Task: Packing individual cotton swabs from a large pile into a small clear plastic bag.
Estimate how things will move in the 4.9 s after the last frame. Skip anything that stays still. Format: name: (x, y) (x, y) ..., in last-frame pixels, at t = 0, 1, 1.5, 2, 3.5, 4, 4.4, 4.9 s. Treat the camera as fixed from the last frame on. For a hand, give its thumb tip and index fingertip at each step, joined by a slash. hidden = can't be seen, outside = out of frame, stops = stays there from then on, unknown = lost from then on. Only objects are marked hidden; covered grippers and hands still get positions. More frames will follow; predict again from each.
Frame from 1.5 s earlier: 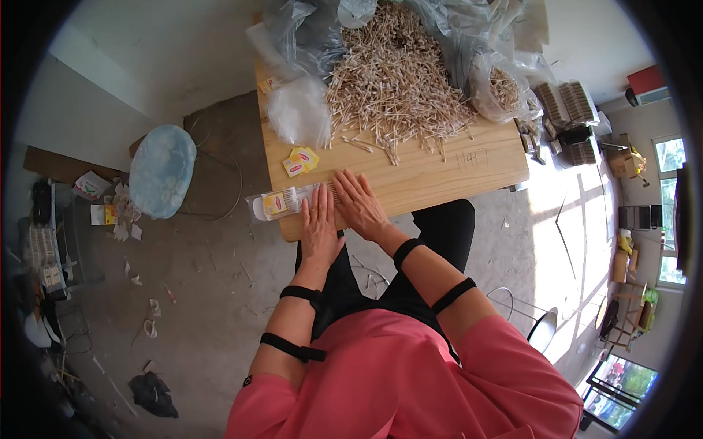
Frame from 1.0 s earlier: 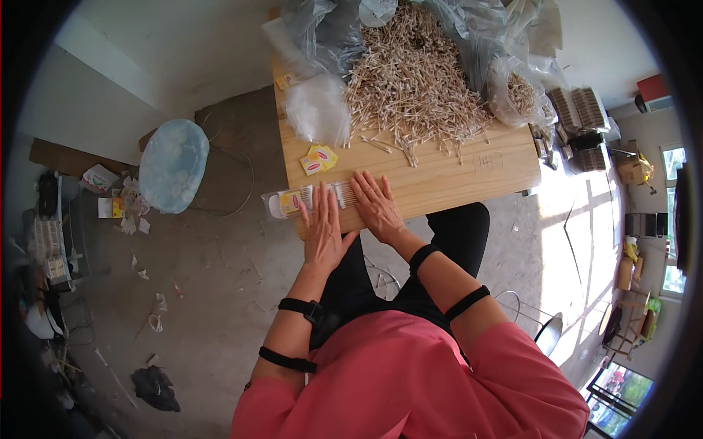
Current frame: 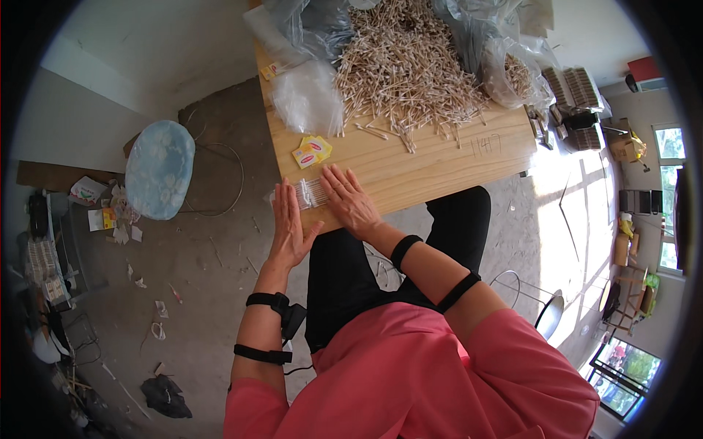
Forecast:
first bunch of cotton swabs: (313, 192) (306, 193) (310, 193) (308, 196) (294, 199) (290, 196) stops
right hand: (332, 204)/(323, 177) (321, 207)/(311, 179) (340, 179)/(332, 162) (331, 201)/(332, 193) (309, 182)/(299, 174) (374, 150)/(376, 147) (398, 151)/(399, 149) (377, 150)/(381, 146)

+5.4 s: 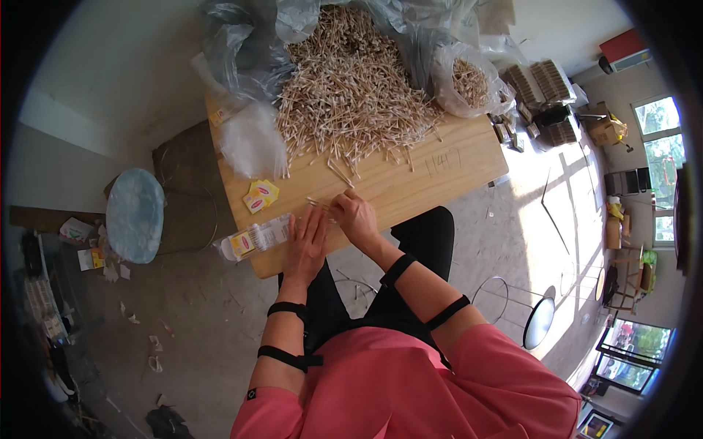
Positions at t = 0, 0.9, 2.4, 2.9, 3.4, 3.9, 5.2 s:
right hand: (333, 206)/(336, 203) (344, 197)/(347, 197) (367, 187)/(366, 184) (337, 169)/(342, 164) (337, 196)/(340, 194) (329, 193)/(332, 192) (342, 193)/(343, 192)

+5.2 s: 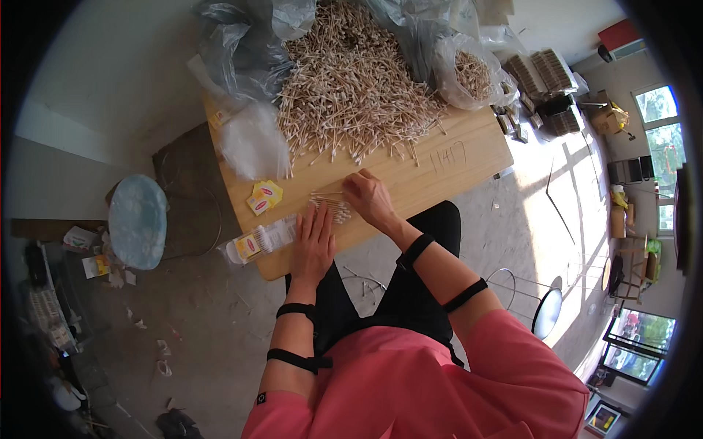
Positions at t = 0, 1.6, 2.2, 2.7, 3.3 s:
second bunch of cotton swabs: (331, 207) (310, 218) (309, 220) (313, 218) (313, 216)
left hand: (331, 237)/(328, 210) (292, 218)/(278, 197) (327, 253)/(302, 217) (320, 242)/(306, 205) (296, 253)/(256, 230)
right hand: (346, 191)/(347, 189) (324, 204)/(315, 189) (318, 227)/(313, 199) stops

